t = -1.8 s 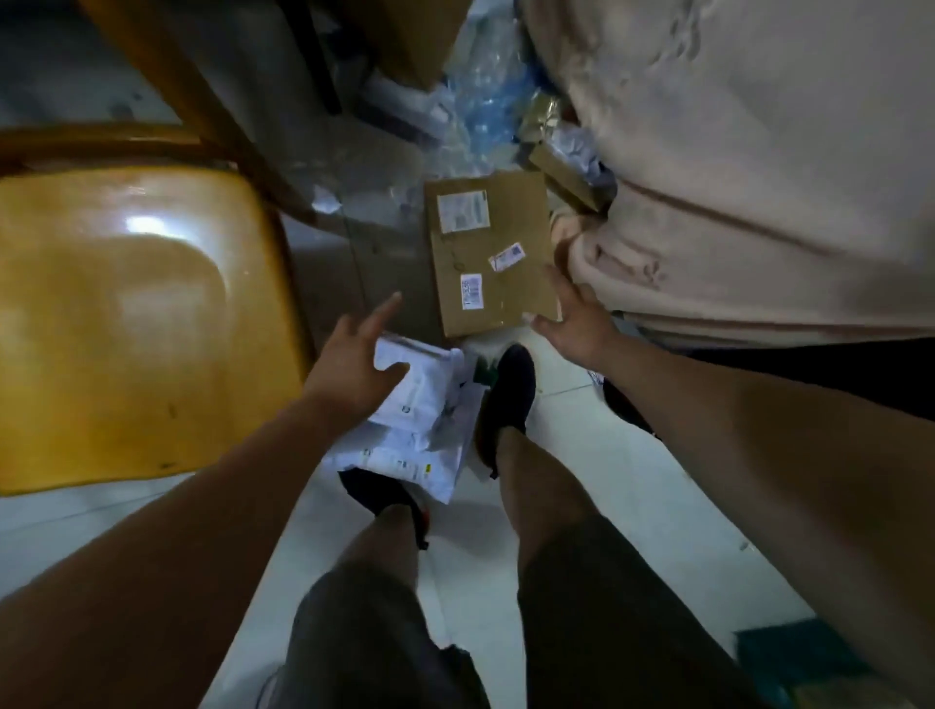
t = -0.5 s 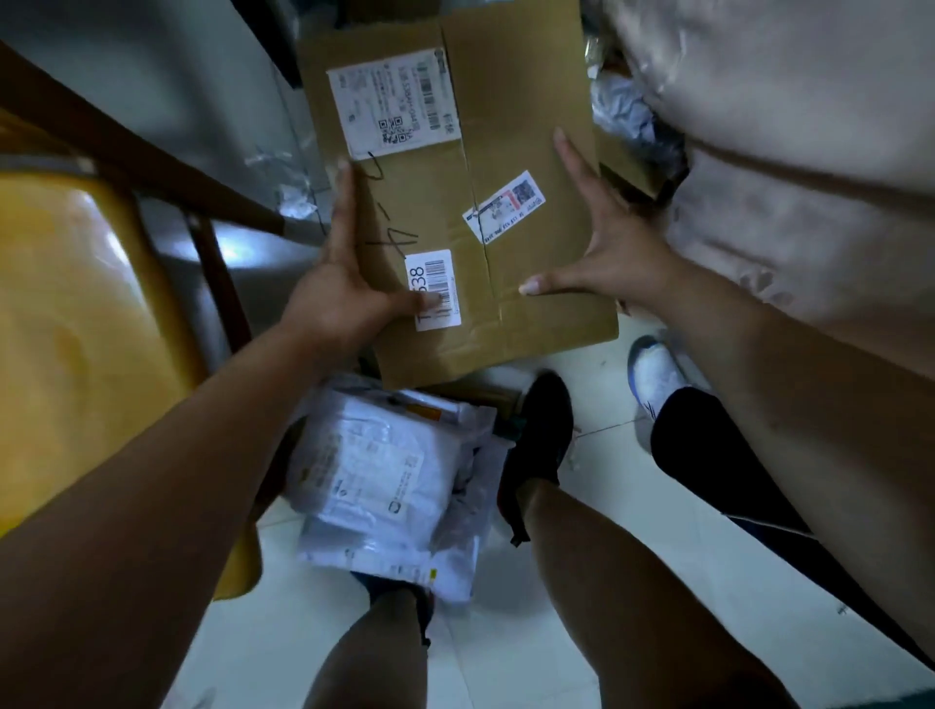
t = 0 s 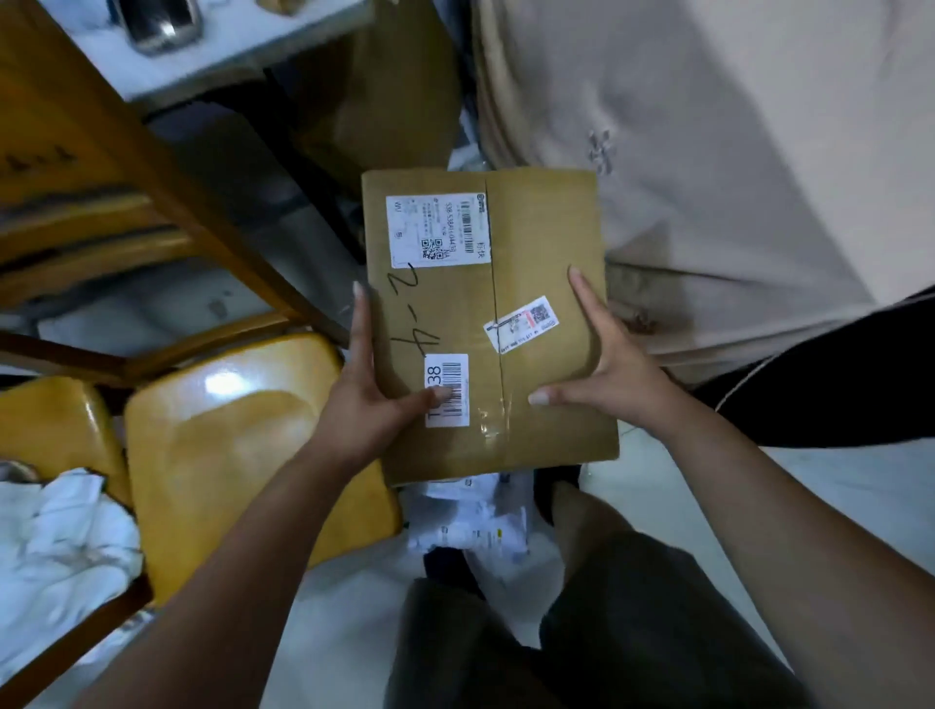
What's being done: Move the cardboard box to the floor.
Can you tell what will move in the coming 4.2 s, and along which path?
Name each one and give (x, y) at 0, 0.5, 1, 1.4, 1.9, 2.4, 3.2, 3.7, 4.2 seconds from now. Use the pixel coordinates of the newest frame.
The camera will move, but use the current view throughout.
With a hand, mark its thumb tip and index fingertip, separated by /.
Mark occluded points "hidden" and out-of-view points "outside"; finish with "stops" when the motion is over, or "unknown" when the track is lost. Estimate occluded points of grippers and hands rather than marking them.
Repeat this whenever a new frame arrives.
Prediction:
brown cardboard box with labels: (489, 322) outside outside hidden outside outside outside outside outside
left hand: (446, 397)/(358, 285) outside/(573, 495) outside unknown
right hand: (532, 404)/(573, 268) outside outside outside outside outside outside outside outside

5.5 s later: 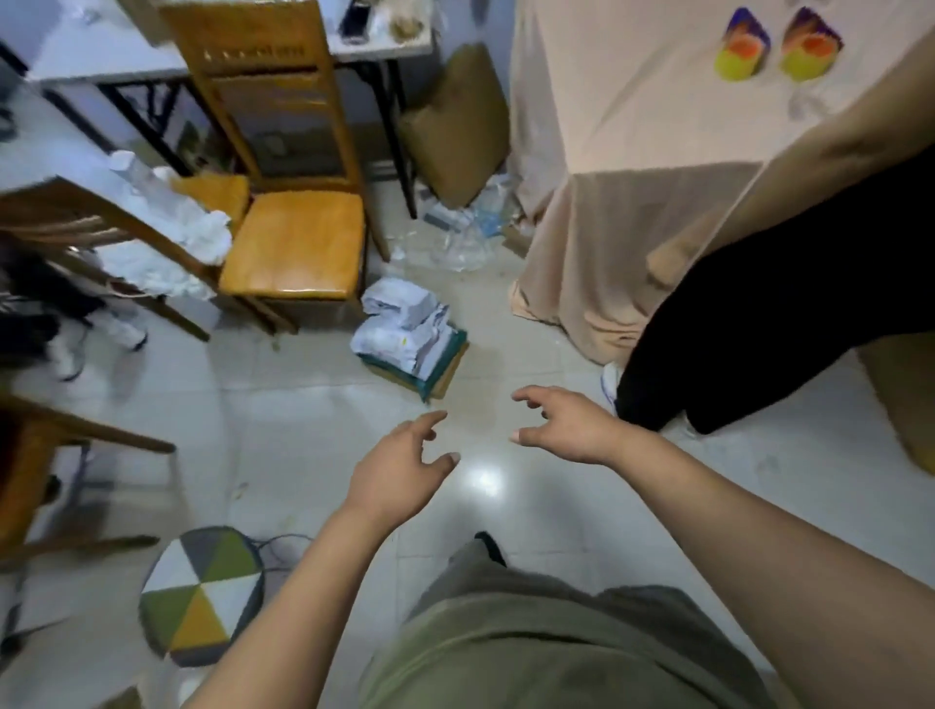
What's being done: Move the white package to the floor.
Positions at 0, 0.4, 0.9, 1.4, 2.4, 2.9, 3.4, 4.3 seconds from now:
small white mailer package: (400, 301) (400, 301) (400, 301) (400, 301) (397, 268) (411, 158) (446, 162) (565, 507)
left hand: (459, 449)/(445, 405) (395, 376)/(378, 345) (362, 281)/(350, 268) (356, 290)/(354, 280) (372, 268)/(371, 257) (373, 141)/(375, 117) (379, 122)/(398, 115) (535, 421)/(566, 427)
right hand: (512, 438)/(514, 394) (436, 377)/(440, 339) (404, 269)/(404, 257) (385, 262)/(397, 238) (384, 274)/(398, 241) (388, 163)/(418, 115) (406, 162)/(465, 119) (532, 460)/(623, 525)

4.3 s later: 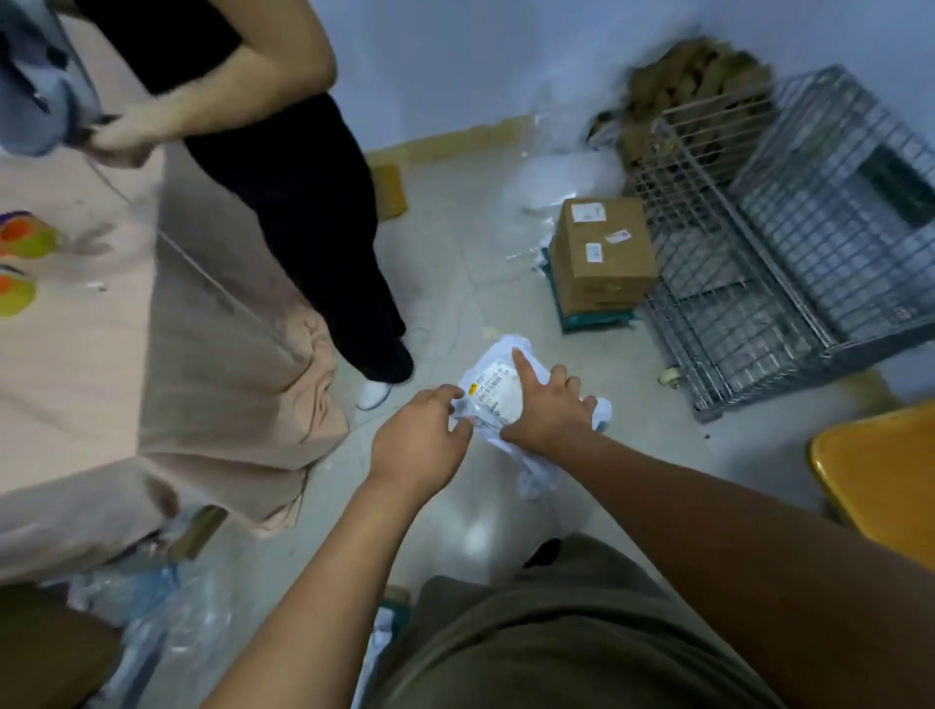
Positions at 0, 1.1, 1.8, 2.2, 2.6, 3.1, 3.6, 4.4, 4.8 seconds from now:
small white mailer package: (514, 398) (662, 309) (584, 357) (580, 355) (588, 351) stops
left hand: (468, 415)/(464, 391) (632, 256)/(635, 251) (578, 350)/(580, 345) (570, 352)/(571, 347) (569, 295)/(564, 292) (547, 241)/(530, 248) (493, 342)/(474, 354) (537, 528)/(528, 555) (504, 651)/(488, 677)
right hand: (490, 424)/(521, 346) (648, 297)/(674, 265) (584, 363)/(576, 332) (583, 357)/(575, 324) (586, 308)/(576, 292) (564, 245)/(546, 245) (510, 327)/(485, 331) (504, 493)/(466, 518) (480, 597)/(432, 609)

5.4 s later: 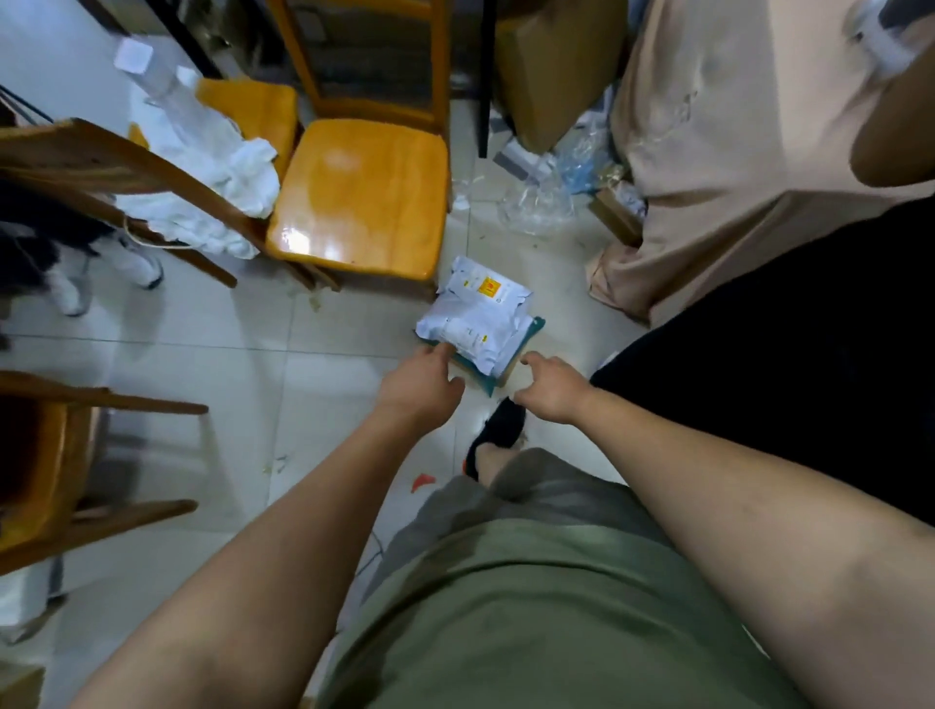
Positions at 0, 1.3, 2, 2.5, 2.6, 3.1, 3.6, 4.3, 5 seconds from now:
wide white mailer package: (470, 329) (474, 321) (492, 291) (588, 294) (630, 334) outside outside outside outside
left hand: (458, 377)/(450, 352) (467, 312)/(454, 285) (490, 265)/(474, 259) (596, 260)/(606, 237) (633, 305)/(660, 277) (794, 668)/(824, 648) outside outside (720, 702)/(718, 694)
right hand: (518, 395)/(524, 363) (478, 334)/(506, 315) (499, 326)/(524, 279) (555, 353)/(640, 325) (581, 384)/(681, 374) outside outside outside outside

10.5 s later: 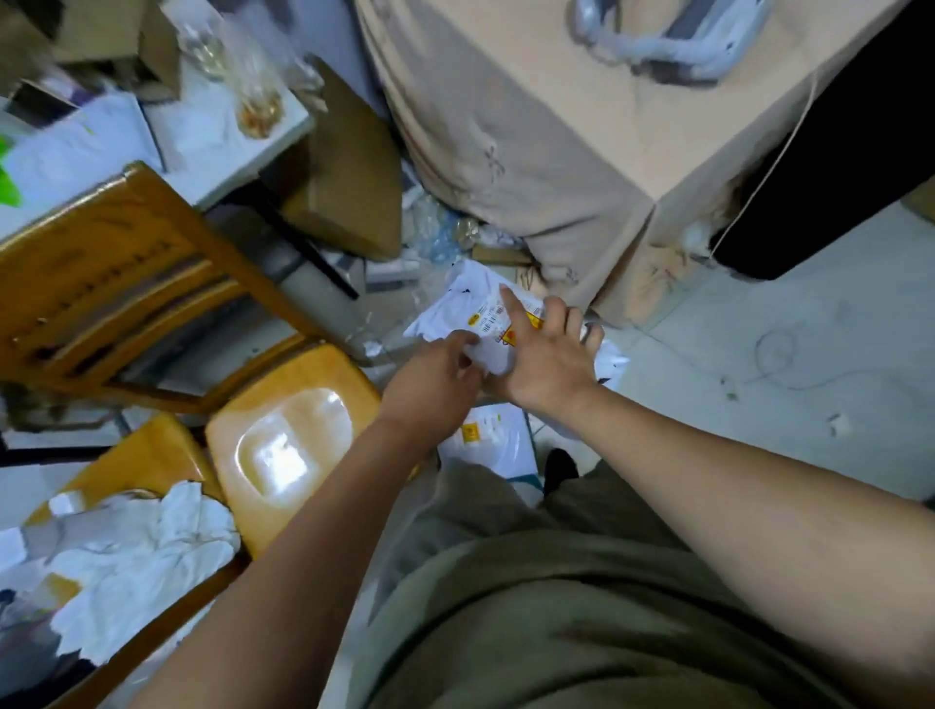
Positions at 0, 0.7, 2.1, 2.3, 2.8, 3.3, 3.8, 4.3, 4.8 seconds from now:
white package with yellow sticker: (504, 325) (750, 496) outside outside outside outside outside outside hidden
left hand: (481, 362)/(476, 338) (634, 482)/(648, 462) outside outside outside outside outside outside outside
right hand: (469, 376)/(512, 285) (669, 504)/(821, 451) outside outside outside outside outside outside outside

